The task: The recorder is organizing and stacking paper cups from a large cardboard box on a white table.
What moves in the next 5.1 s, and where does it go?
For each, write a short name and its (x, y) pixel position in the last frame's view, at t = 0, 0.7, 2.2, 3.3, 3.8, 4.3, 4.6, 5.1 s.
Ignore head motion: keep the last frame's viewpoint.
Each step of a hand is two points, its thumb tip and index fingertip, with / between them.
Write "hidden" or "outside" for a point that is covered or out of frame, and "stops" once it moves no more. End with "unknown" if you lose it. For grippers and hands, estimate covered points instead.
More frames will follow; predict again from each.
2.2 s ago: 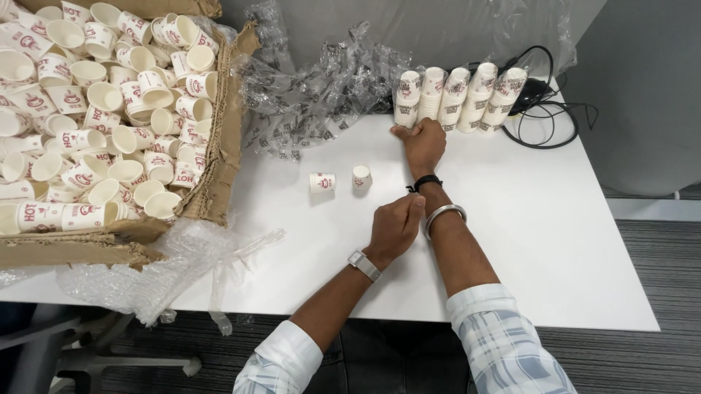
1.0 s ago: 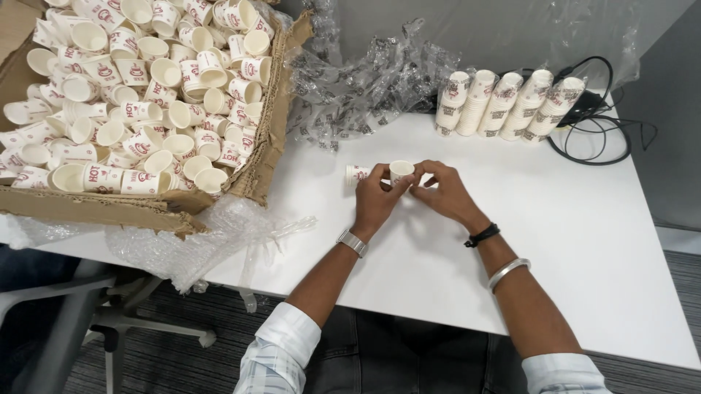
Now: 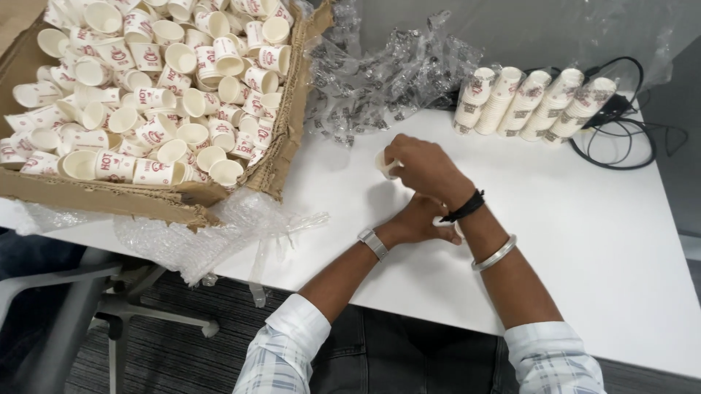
white paper cup with red print: (458, 229) (467, 204) stops
white paper cup with red print: (388, 164) (429, 178) (443, 179) (477, 174) (470, 191) hidden hidden hidden
left hand: (460, 245)/(457, 221) (438, 171)/(444, 163) (446, 180)/(455, 170) (428, 159)/(438, 161) (426, 164)/(432, 176) (431, 181)/(431, 191) (434, 186)/(425, 192) (432, 192)/(424, 188)
right hand: (397, 171)/(392, 164) (445, 189)/(443, 178) (465, 191)/(462, 180) (497, 182)/(491, 175) (479, 203)/(472, 189) (356, 148)/(343, 127) (230, 109)/(202, 59) (209, 73)/(191, 51)

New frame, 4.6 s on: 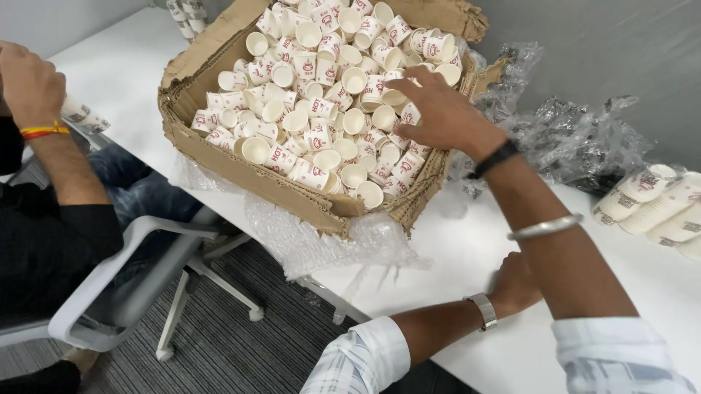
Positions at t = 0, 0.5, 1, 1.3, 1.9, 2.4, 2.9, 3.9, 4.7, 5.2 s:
bunch of nested paper cups: hidden (374, 83) (559, 134) (584, 229) (590, 247) (584, 247) (585, 240) (592, 259) (580, 251) (585, 259)
left hand: (557, 274)/(540, 275) (550, 278)/(540, 270) (520, 208)/(541, 218) (564, 208)/(584, 193) (593, 233)/(597, 230) (593, 237)/(600, 231) (584, 232)/(593, 226) (594, 252)/(601, 246) (586, 243)/(592, 235) (596, 256)/(602, 247)
right hand: (396, 135)/(390, 86) (380, 96)/(374, 74) (561, 149)/(554, 131) (590, 249)/(599, 222) (613, 249)/(635, 223) (627, 241)/(596, 212) (602, 254)/(610, 254) (621, 280)/(624, 271) (640, 302)/(633, 293) (657, 282)/(662, 276)

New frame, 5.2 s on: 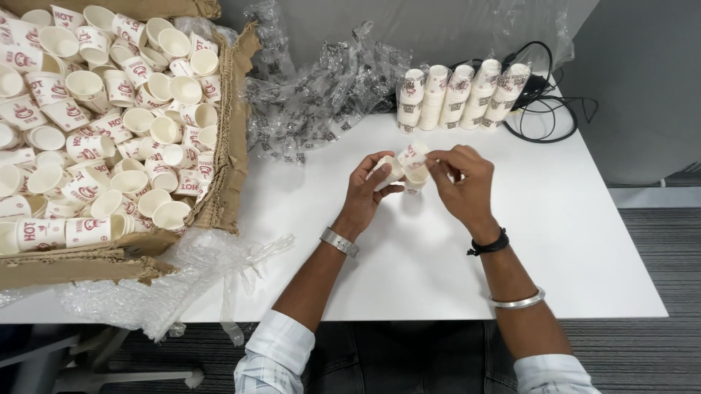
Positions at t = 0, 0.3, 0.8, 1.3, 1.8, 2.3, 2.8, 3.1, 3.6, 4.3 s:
bunch of nested paper cups: (387, 172) (379, 168) (393, 173) (386, 170) (381, 170) (393, 170) (394, 169) (390, 168) (425, 163) hidden
left hand: (388, 167)/(395, 156) (377, 159)/(380, 151) (391, 168)/(396, 160) (381, 163)/(389, 154) (381, 161)/(384, 152) (382, 163)/(392, 157) (384, 164)/(390, 161) (377, 159)/(384, 158) (372, 155)/(383, 156) (358, 157)/(377, 165)
right hand: (426, 165)/(425, 159) (429, 181)/(420, 177) (423, 172)/(419, 165) (419, 176)/(416, 169) (443, 161)/(437, 156) (406, 182)/(402, 174) (436, 163)/(433, 156) (428, 175)/(422, 167) (439, 170)/(431, 164) (401, 185)/(402, 154)

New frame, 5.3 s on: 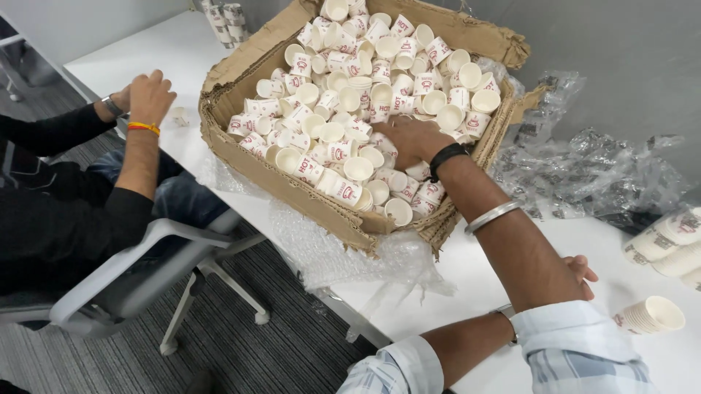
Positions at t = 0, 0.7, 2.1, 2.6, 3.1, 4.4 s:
bunch of nested paper cups: (383, 144) (392, 133) (582, 256) (568, 257) (563, 260) (576, 264)
left hand: (562, 274)/(568, 293) (562, 276)/(560, 285) (547, 226)/(580, 241) (558, 233)/(578, 246) (558, 236)/(578, 246) (582, 259)/(587, 253)
right hand: (401, 170)/(375, 126) (406, 157)/(393, 127) (581, 272)/(592, 268) (587, 276)/(587, 270) (577, 273)/(579, 267) (593, 277)/(601, 268)

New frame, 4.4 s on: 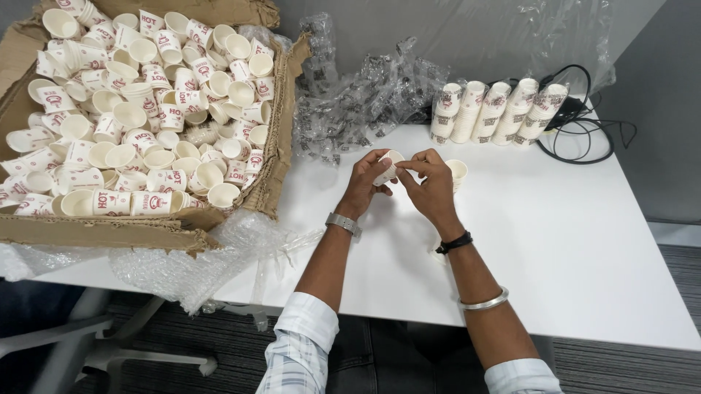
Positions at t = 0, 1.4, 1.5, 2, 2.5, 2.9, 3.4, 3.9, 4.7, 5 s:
bunch of nested paper cups: (387, 167) (401, 172) stops
left hand: (388, 161)/(394, 154) (400, 165)/(409, 160) (400, 164)/(409, 159) (407, 170)/(416, 161) (406, 168)/(412, 161) (405, 167)/(412, 161) (403, 165)/(412, 162) (403, 165)/(412, 163) (400, 164)/(408, 158) (400, 163)/(406, 159)
right hand: (398, 170)/(399, 161) (467, 170)/(461, 167) (463, 174)/(455, 169) (438, 171)/(436, 163) (447, 175)/(442, 165) (457, 165)/(455, 159) (458, 170)/(453, 163) (459, 160)/(457, 157) (426, 174)/(425, 170) (477, 165)/(469, 154)

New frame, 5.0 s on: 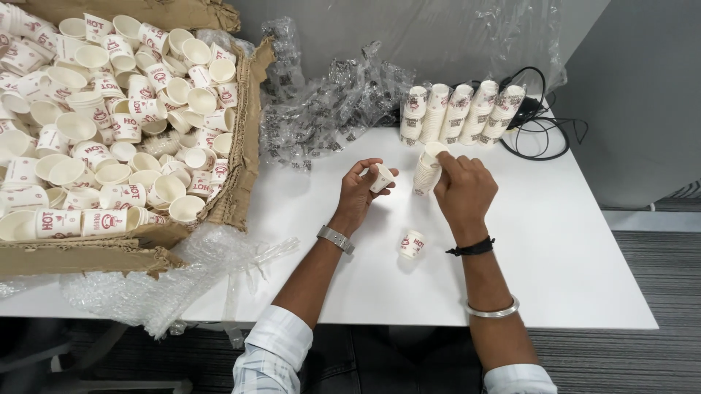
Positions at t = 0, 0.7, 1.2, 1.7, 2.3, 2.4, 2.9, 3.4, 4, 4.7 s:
bunch of nested paper cups: (380, 178) (428, 142) hidden hidden hidden hidden hidden hidden hidden hidden
white paper cup with red HOT print: (412, 244) (412, 244) (412, 244) (416, 246) (397, 180) (396, 177) (386, 176) (427, 152) hidden hidden
left hand: (375, 165)/(381, 162) (366, 165)/(382, 160) (357, 162)/(376, 166) (356, 162)/(378, 169) (378, 174)/(395, 168) (384, 174)/(394, 171) (379, 170)/(388, 169) (370, 169)/(391, 169) (372, 164)/(388, 174) (384, 191)/(382, 176)
right hand: (449, 165)/(440, 154) (432, 159)/(427, 152) (412, 195)/(413, 192) (408, 235)/(424, 240) (407, 186)/(406, 178) (418, 176)/(417, 169) (439, 179)/(433, 170) (434, 176)/(427, 162) (447, 178)/(438, 157) (224, 153)/(206, 121)

